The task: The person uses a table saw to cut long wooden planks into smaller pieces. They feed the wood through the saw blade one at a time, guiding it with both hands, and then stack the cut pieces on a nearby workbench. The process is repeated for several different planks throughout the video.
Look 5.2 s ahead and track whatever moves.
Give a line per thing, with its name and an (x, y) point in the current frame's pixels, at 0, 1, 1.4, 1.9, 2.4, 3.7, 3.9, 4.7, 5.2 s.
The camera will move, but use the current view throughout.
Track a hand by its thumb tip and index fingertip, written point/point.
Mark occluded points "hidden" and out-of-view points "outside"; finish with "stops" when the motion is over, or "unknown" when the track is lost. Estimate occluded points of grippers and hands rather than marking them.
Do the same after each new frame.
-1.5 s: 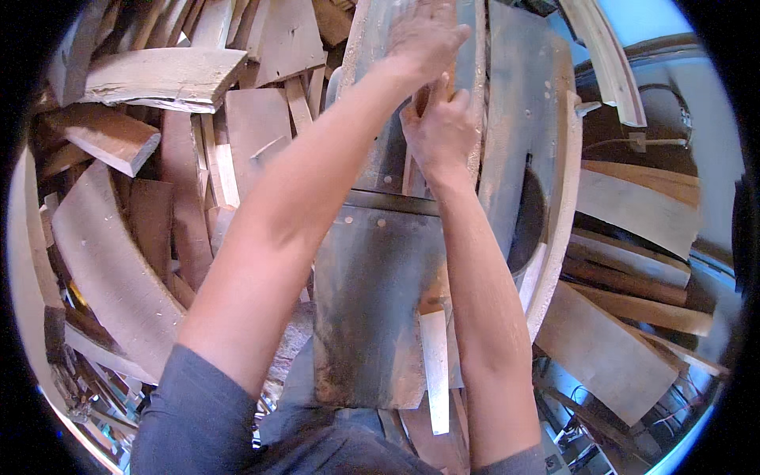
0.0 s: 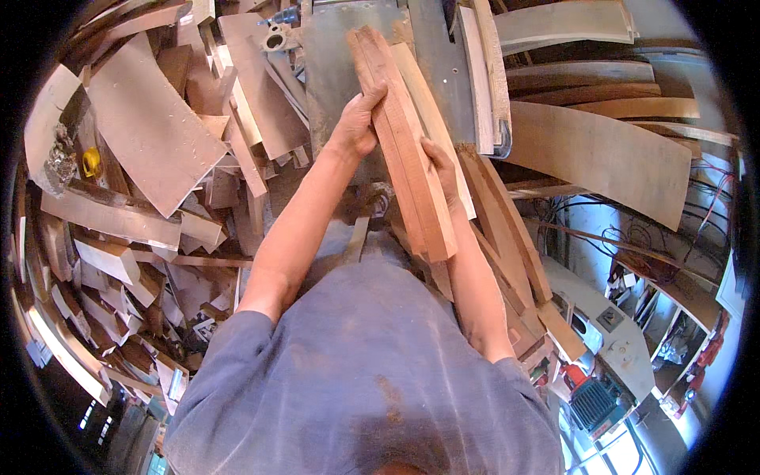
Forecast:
reddish wooden plank: (404, 142) (358, 62) (359, 22) outside outside (372, 117) (363, 128) (347, 120) (343, 124)
left hand: (380, 81)/(396, 84) (375, 60)/(358, 38) (371, 18)/outside outside outside (369, 84)/(377, 93) (378, 109)/(367, 110) (366, 119)/(315, 110) (362, 107)/(333, 109)
right hand: (426, 138)/(400, 133) (358, 118)/(371, 86) (356, 63)/(366, 42) (354, 21)/(365, 4) outside (399, 128)/(389, 128) (442, 192)/(444, 184) (449, 195)/(472, 176) (424, 200)/(435, 192)

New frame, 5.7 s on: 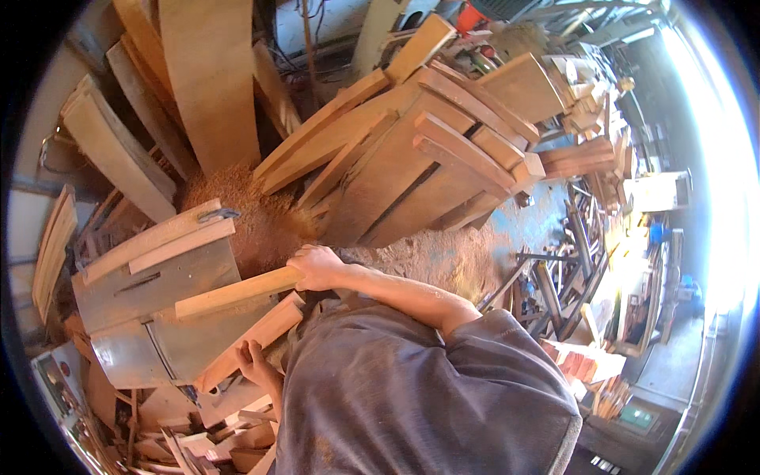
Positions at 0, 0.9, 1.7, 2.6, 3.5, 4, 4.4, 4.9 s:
pale yellow wooden strip: (243, 292) (460, 98) (271, 342) (235, 303) (216, 332) (235, 295) (238, 286) (221, 262)
brown wooden plank: (465, 151) (465, 151) (465, 151) (434, 144) (201, 302) (241, 368) (241, 359) (216, 335)
left hand: (249, 341)/(245, 340) (284, 297)/(277, 296) (263, 351)/(260, 342) (219, 308)/(218, 312) (223, 300)/(235, 276) (243, 367)/(239, 337) (243, 359)/(246, 334) (219, 318)/(223, 334)
right hand: (300, 288)/(293, 267) (490, 172)/(505, 158) (424, 158)/(431, 140) (454, 154)/(453, 129) (276, 242)/(262, 226) (290, 257)/(266, 245) (303, 265)/(293, 251) (275, 252)/(258, 234)

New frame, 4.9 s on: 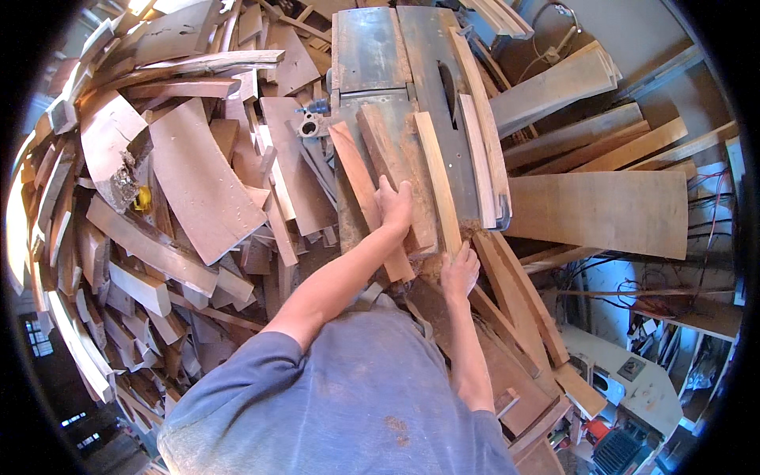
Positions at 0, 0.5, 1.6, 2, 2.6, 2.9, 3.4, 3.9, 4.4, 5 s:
brown wooden plank: (395, 178) (392, 164) (383, 113) (382, 98) (379, 66) (376, 55) (375, 39) (397, 132) (391, 152) (380, 103)
left hand: (405, 183)/(381, 176) (408, 178)/(395, 159) (396, 117)/(379, 102) (394, 99)/(380, 84) (390, 57)/(378, 45) (390, 43)/(378, 31) (356, 62)/(346, 53) (398, 157)/(386, 138) (404, 141)/(388, 124) (394, 99)/(381, 83)
right hand: (449, 255)/(469, 243) (412, 235)/(420, 210) (390, 182)/(392, 164) (384, 159)/(387, 142) (378, 103)/(381, 90) (376, 84)/(380, 74) (381, 77)/(391, 64) (424, 221)/(431, 197) (404, 224)/(404, 199) (388, 171)/(389, 150)

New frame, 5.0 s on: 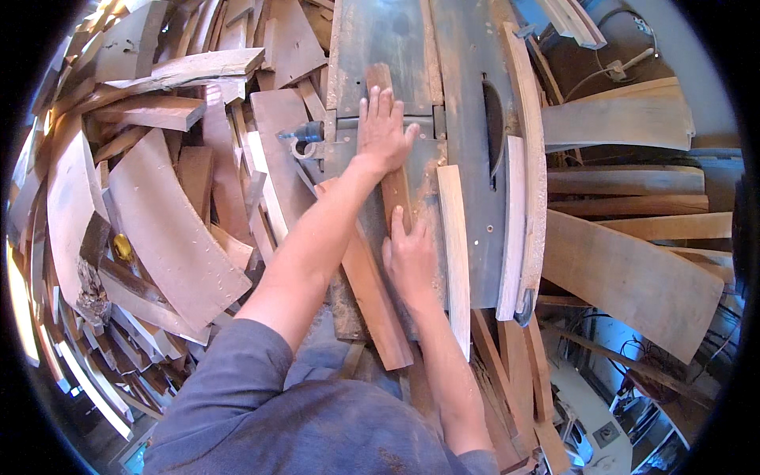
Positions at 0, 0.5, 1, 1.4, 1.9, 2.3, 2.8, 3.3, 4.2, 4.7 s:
pale yellow wooden strip: (456, 259) (456, 259) (456, 259) (456, 259) (456, 259) (456, 259) (455, 276) (443, 259) (410, 271) (410, 271)
brown wooden plank: (389, 160) (397, 80) (394, 42) (407, 216) (419, 318) (424, 305) (410, 307) (373, 315) (483, 297) (490, 271)
left hand: (415, 127)/(398, 101) (421, 45)/(408, 25) (327, 152)/(301, 127) (363, 194)/(396, 197) (404, 283)/(432, 292) (424, 280)/(423, 270) (405, 289)/(413, 283) (362, 296)/(370, 287) (489, 288)/(479, 276) (486, 256)/(479, 238)
right hand: (396, 239)/(401, 211) (394, 135)/(403, 110) (401, 87)/(411, 63) (449, 322)/(431, 275) (442, 398)/(453, 373) (422, 383)/(449, 364) (457, 363)/(485, 346) (439, 338)/(455, 326) (470, 365)/(464, 357) (482, 346)/(467, 357)

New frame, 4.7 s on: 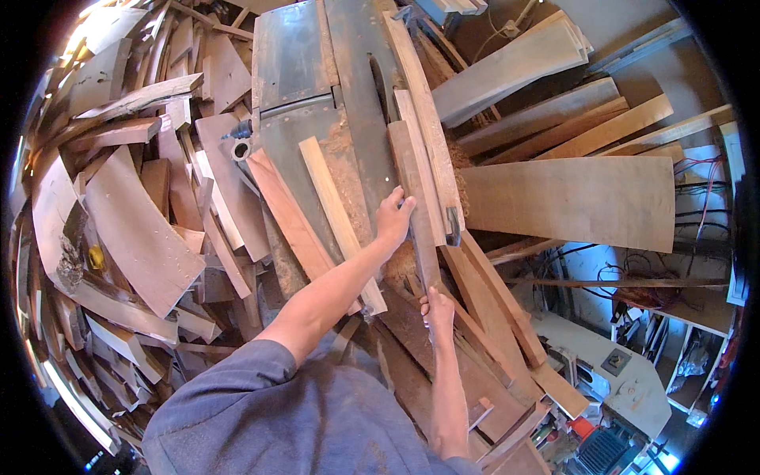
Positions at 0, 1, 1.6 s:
brown wooden plank: (417, 211) (414, 185) (413, 175)
left hand: (409, 199)/(400, 187) (407, 172)/(404, 165) (405, 163)/(399, 153)
right hand: (432, 287)/(422, 303) (428, 261)/(419, 278) (426, 250)/(417, 267)

